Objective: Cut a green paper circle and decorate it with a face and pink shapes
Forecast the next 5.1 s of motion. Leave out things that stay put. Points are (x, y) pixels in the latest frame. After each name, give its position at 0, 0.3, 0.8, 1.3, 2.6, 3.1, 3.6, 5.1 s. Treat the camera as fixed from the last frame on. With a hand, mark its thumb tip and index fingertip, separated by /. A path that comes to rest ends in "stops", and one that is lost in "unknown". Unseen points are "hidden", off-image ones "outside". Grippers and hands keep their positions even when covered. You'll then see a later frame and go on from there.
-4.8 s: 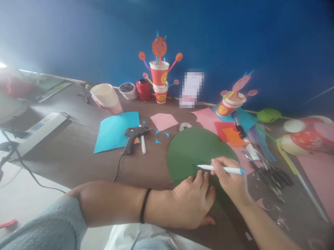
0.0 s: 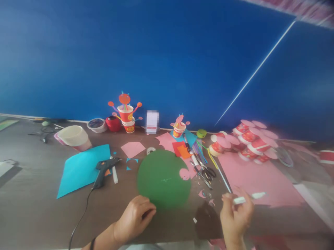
white marker with blue end: (248, 198) (222, 172) (220, 161) (218, 168) (215, 173) stops
green paper circle: (163, 178) (163, 178) (163, 178) (163, 178) (163, 178) (167, 185) (163, 189) (161, 184)
left hand: (154, 210)/(156, 213) (154, 208)/(156, 212) (154, 207)/(155, 212) (155, 209)/(156, 215) (147, 236)/(154, 226) (149, 231)/(152, 197) (149, 190)/(147, 171) (147, 200)/(150, 195)
right hand: (225, 195)/(235, 185) (213, 176)/(213, 170) (217, 169)/(214, 166) (215, 172)/(214, 167) (178, 215)/(176, 211) (175, 223)/(175, 217) unknown

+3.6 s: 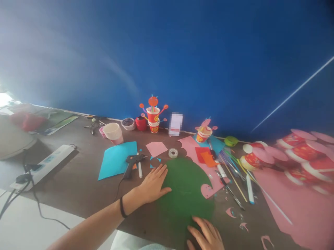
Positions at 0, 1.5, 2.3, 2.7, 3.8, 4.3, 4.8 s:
green paper circle: (185, 192) (184, 186) stops
left hand: (170, 189)/(169, 170) (169, 199)/(172, 194) (176, 217)/(179, 195) (181, 223)/(183, 191) stops

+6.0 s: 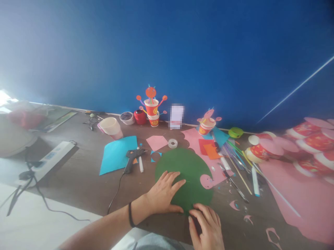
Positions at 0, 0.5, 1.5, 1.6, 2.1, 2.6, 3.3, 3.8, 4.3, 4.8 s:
orange paper piece: (211, 151) (211, 151) (211, 151) (211, 151) (211, 151) (211, 151) (211, 151) (192, 143) (193, 146) (193, 146)
red paper square: (204, 145) (204, 145) (204, 145) (204, 145) (204, 145) (204, 145) (204, 145) (188, 141) stops
left hand: (183, 215)/(185, 181) (181, 214)/(182, 180) (163, 209)/(169, 179) (160, 210)/(167, 180) unknown
right hand: (193, 218)/(191, 214) (193, 218)/(192, 214) (204, 219)/(203, 208) (211, 217)/(213, 203) (217, 212)/(216, 200) (261, 220)/(262, 213) (220, 157)/(221, 151) (195, 152)/(190, 147) (214, 143)/(209, 142) (213, 142)/(210, 143)

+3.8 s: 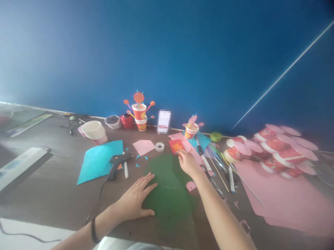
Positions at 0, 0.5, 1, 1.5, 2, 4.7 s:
small pink paper piece: hidden hidden hidden hidden (184, 150) (175, 163)
left hand: (151, 213)/(157, 185) (151, 216)/(157, 186) (153, 222)/(157, 187) (153, 222)/(157, 187) (153, 221)/(156, 188) (177, 164)/(174, 163)
right hand: (181, 156)/(177, 151) (198, 147)/(194, 146) (197, 146)/(195, 147) (190, 147)/(189, 145) (183, 150)/(182, 150) (233, 203)/(239, 200)

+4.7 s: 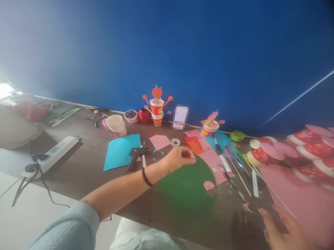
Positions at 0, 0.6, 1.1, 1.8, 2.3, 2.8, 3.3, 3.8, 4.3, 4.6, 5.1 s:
white marker with blue end: (255, 184) (255, 184) (255, 184) (255, 184) (255, 184) (255, 184) (255, 184) (255, 184) (255, 180) (248, 173) (234, 171)
small pink paper piece: (194, 160) (195, 187) (195, 188) (195, 188) (195, 188) (193, 187) stops
left hand: (197, 161)/(193, 159) (200, 191)/(197, 189) (197, 186)/(195, 189) (197, 190)/(197, 192) (198, 190)/(196, 191) (196, 190)/(193, 187) (196, 186)/(192, 191) (197, 185)/(193, 190) (194, 183)/(190, 188) (196, 186)/(190, 189) (192, 182)/(189, 185)
right hand: (258, 208)/(264, 205) (198, 187)/(198, 188) (196, 188)/(196, 188) (196, 187)/(196, 187) (197, 186)/(197, 186) (194, 188)/(195, 193) (195, 187)/(194, 190) (196, 186)/(195, 193) (253, 186)/(258, 186) (247, 181)/(248, 183) (255, 183)/(257, 180)

